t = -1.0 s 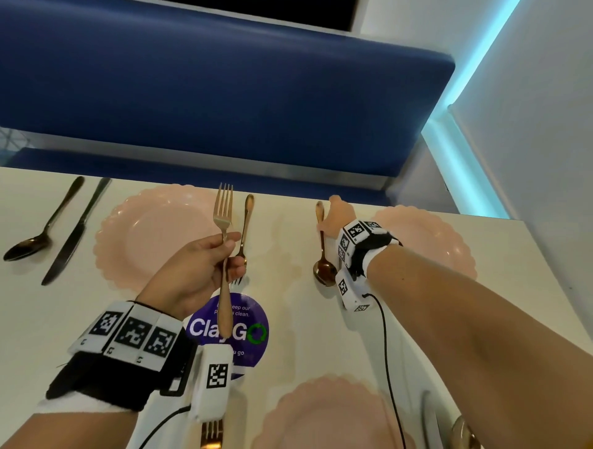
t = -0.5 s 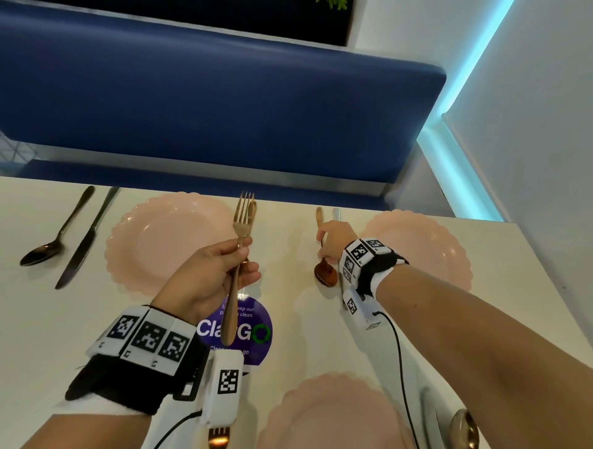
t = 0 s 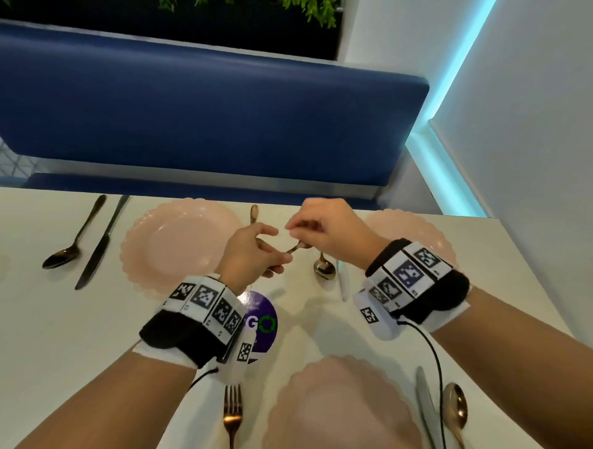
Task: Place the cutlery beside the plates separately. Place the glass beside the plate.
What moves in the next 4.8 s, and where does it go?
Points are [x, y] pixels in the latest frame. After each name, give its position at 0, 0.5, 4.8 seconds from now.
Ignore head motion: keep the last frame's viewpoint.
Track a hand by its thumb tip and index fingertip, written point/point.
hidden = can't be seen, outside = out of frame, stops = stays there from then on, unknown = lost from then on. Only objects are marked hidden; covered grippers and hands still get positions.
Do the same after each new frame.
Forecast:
copper fork: [291, 250] [319, 289] hidden
left hand: [291, 254]/[279, 232] [344, 273]/[354, 259] [63, 319]/outside
right hand: [289, 229]/[284, 225] [367, 292]/[361, 298] unknown

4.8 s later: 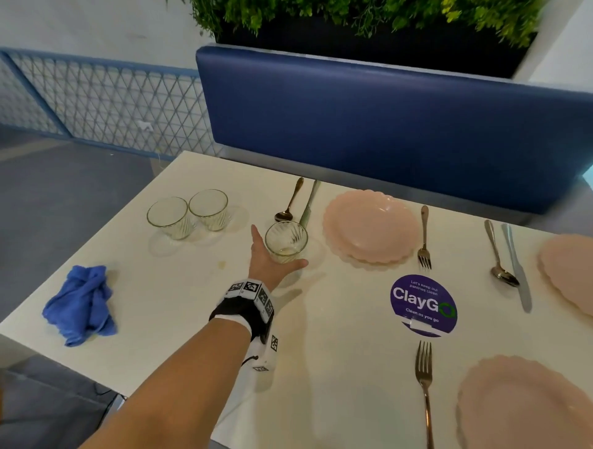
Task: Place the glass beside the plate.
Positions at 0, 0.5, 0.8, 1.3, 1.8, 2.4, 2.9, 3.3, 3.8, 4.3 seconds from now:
clear ribbed glass: [170, 218] [170, 218] [164, 217] [281, 254] hidden hidden hidden [525, 307] stops
left hand: [304, 258]/[252, 226] [194, 229]/[139, 216] [184, 223]/[140, 210] [269, 265]/[280, 206] unknown

